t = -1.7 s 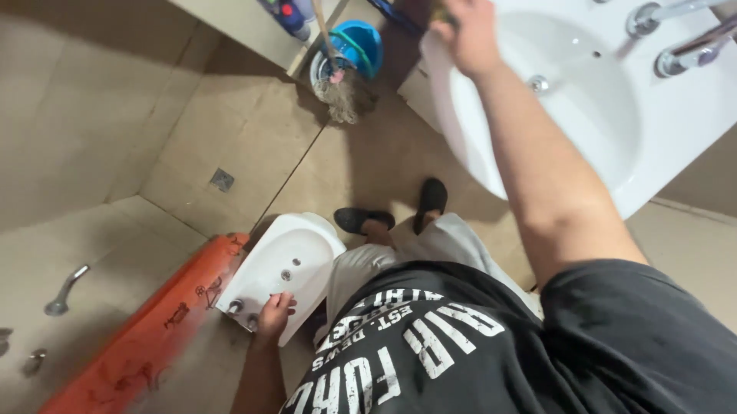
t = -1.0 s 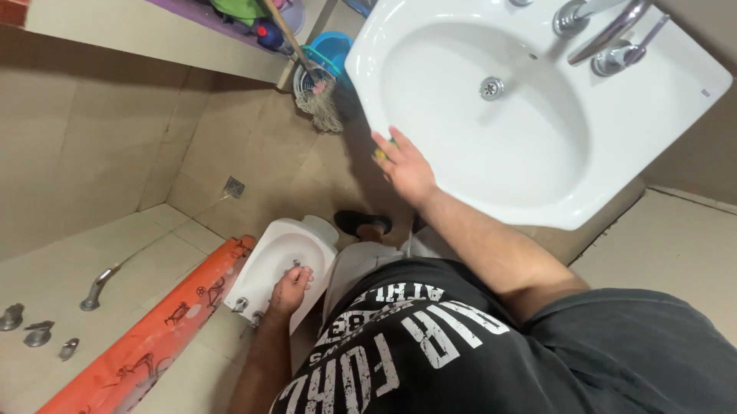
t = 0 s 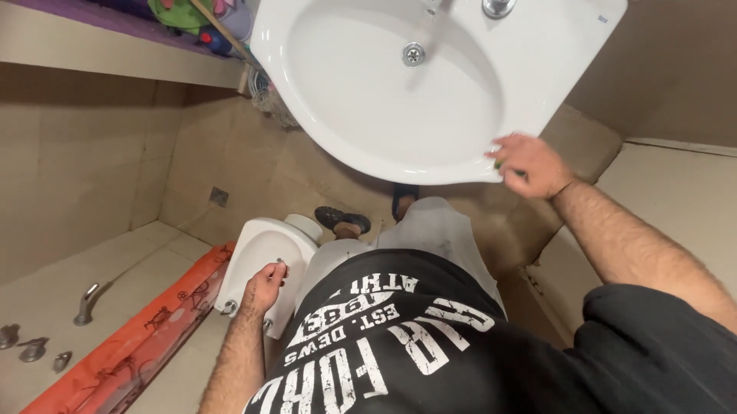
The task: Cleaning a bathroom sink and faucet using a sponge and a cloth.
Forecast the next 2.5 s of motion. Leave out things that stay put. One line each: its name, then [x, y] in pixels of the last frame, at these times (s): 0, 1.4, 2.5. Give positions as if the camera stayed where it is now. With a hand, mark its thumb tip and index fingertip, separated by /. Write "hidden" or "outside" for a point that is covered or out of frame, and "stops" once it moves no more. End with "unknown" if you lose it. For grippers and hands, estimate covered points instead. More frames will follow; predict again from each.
yellow sponge with green scouring side: [499, 162] [551, 60] [428, 161]
left hand: [282, 264]/[287, 272] [293, 246]/[295, 253] [283, 229]/[286, 237]
right hand: [501, 179]/[500, 177] [531, 72]/[539, 51] [431, 172]/[417, 160]

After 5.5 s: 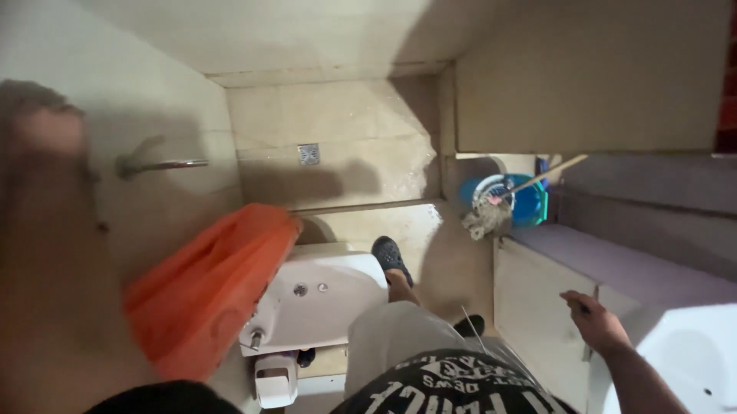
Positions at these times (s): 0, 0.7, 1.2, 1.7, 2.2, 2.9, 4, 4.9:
yellow sponge with green scouring side: [582, 306] [509, 273] [482, 253] [467, 273] [539, 251] [514, 260] [680, 307] [582, 238]
green cloth: [536, 105] [536, 105] [536, 105] [536, 105] [562, 99] outside outside outside
left hand: [71, 112]/[34, 123] [472, 243]/[473, 225] [483, 243]/[467, 237] [469, 270]/[458, 259] [488, 89]/[455, 105] [521, 254]/[500, 240] [688, 324]/[674, 284] [591, 237]/[577, 226]
right hand: [576, 309]/[564, 296] [508, 282]/[516, 266] [555, 231]/[550, 223] [522, 117]/[519, 112] [553, 107]/[554, 108] outside outside outside

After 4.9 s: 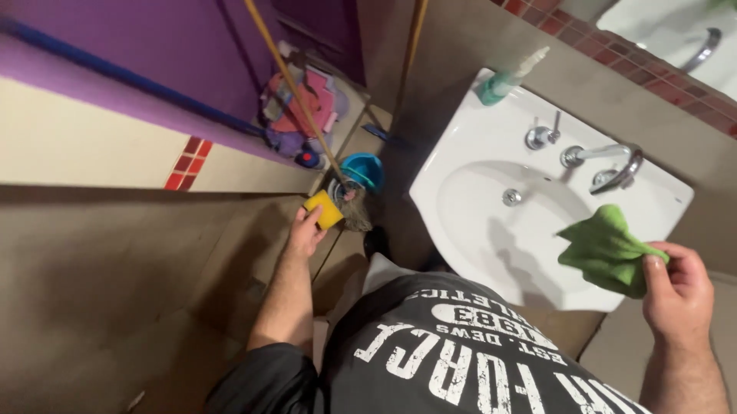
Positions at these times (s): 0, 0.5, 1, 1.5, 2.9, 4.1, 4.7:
yellow sponge with green scouring side: [324, 209] [338, 187] [429, 202] [440, 216] [522, 170] [560, 184] [505, 187]
green cloth: [607, 251] [579, 256] [613, 276] [559, 227] [586, 225] outside [623, 254]
left hand: [320, 207]/[317, 205] [332, 181]/[341, 178] [440, 162]/[448, 183] [473, 193]/[471, 200] [558, 146]/[556, 137] [565, 156]/[599, 138] [543, 164]/[548, 165]
right hand: [651, 254]/[651, 247] [623, 249]/[623, 241] [728, 276]/[662, 242] [685, 247]/[622, 210] [613, 278]/[642, 235] outside [681, 280]/[686, 268]

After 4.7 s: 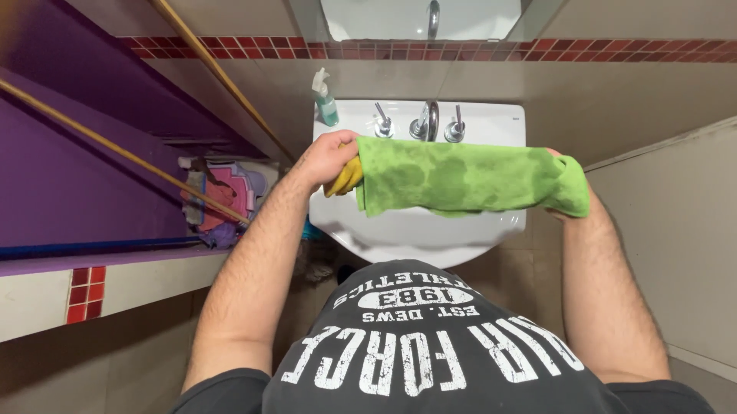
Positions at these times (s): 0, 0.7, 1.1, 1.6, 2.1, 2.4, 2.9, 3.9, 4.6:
yellow sponge with green scouring side: [346, 176] [425, 218] [370, 233] [367, 227] [377, 226] [375, 230] [372, 233] [374, 239] [367, 240]
green cloth: [470, 178] [474, 190] [521, 163] [502, 148] [504, 136] [509, 213] [506, 148] [506, 229] [479, 139]
left hand: [358, 144]/[368, 143] [446, 195]/[444, 184] [373, 199]/[374, 204] [356, 192]/[353, 207] [368, 193]/[370, 203] [367, 197]/[370, 208] [367, 201]/[369, 213] [369, 205]/[371, 218] [355, 205]/[363, 222]
right hand: [527, 175]/[525, 163] [478, 178]/[484, 164] [505, 186]/[516, 157] [473, 163]/[487, 133] [472, 148]/[491, 120] [494, 212]/[530, 188] [470, 171]/[490, 135] [484, 247]/[494, 223] [463, 123]/[447, 124]

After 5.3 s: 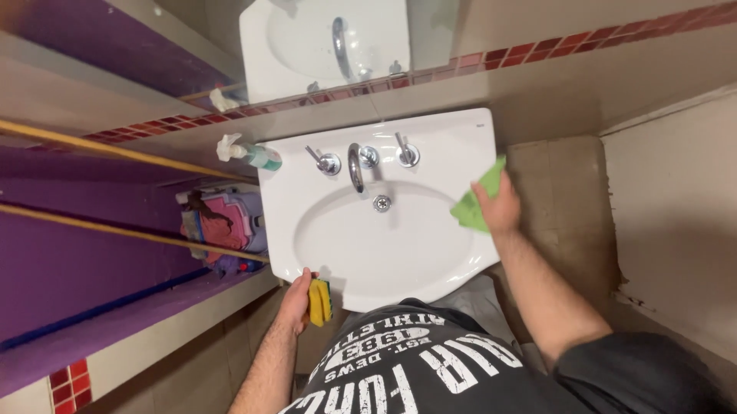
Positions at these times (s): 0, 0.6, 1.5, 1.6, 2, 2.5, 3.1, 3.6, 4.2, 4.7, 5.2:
yellow sponge with green scouring side: [320, 301] [329, 301] [339, 286] [336, 286] [327, 300] [319, 300] [314, 303] [320, 301] [318, 282] [336, 268] [350, 264]
green cloth: [479, 198] [463, 172] [452, 147] [459, 150] [477, 178] [439, 144] [483, 210] [461, 161] [474, 201] [470, 157] [472, 240]
left hand: [306, 267]/[319, 277] [319, 266]/[333, 278] [331, 251]/[341, 263] [329, 249]/[340, 262] [313, 269]/[328, 279] [304, 270]/[320, 279] [299, 273]/[314, 281] [306, 270]/[321, 278] [298, 259]/[315, 259] [325, 240]/[338, 247] [344, 232]/[351, 246]
right hand: [474, 184]/[502, 170] [464, 153]/[495, 138] [429, 161]/[416, 134] [431, 158]/[437, 127] [468, 188]/[459, 164] [417, 148]/[399, 129] [462, 219]/[474, 186] [433, 194]/[430, 162] [452, 210]/[475, 172] [434, 176]/[448, 144] [460, 229]/[498, 205]

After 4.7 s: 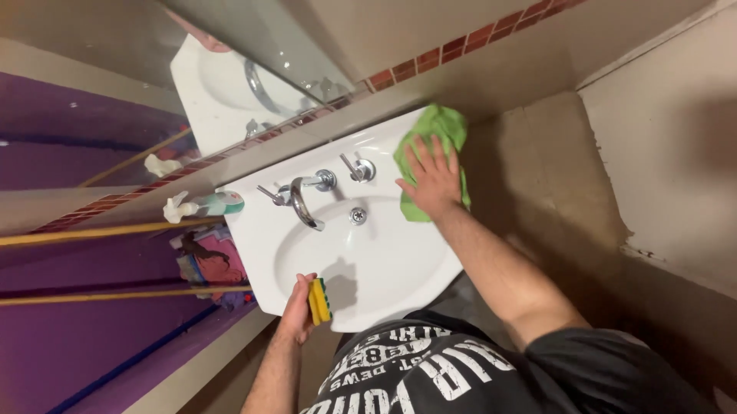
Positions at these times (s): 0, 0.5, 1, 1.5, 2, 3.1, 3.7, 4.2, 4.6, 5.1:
yellow sponge with green scouring side: [319, 300] [333, 292] [339, 293] [337, 287] [330, 298] [334, 312] [334, 313] [330, 314] [315, 327] [314, 324]
green cloth: [432, 159] [452, 242] [430, 159] [452, 201] [421, 154] [430, 180] [461, 250] [416, 161] [422, 151] [464, 241]
left hand: [300, 276]/[320, 276] [319, 263]/[332, 272] [327, 263]/[339, 272] [325, 258]/[337, 267] [317, 268]/[330, 277] [324, 279]/[335, 287] [321, 284]/[334, 290] [314, 286]/[328, 290] [297, 299]/[314, 302] [297, 298]/[315, 301]
right hand: [400, 185]/[407, 150] [438, 233]/[472, 201] [437, 132]/[437, 132] [418, 208]/[433, 176] [415, 133]/[418, 111] [426, 169]/[452, 144] [457, 229]/[473, 220] [398, 187]/[385, 167] [404, 125]/[434, 104] [455, 218]/[467, 221]

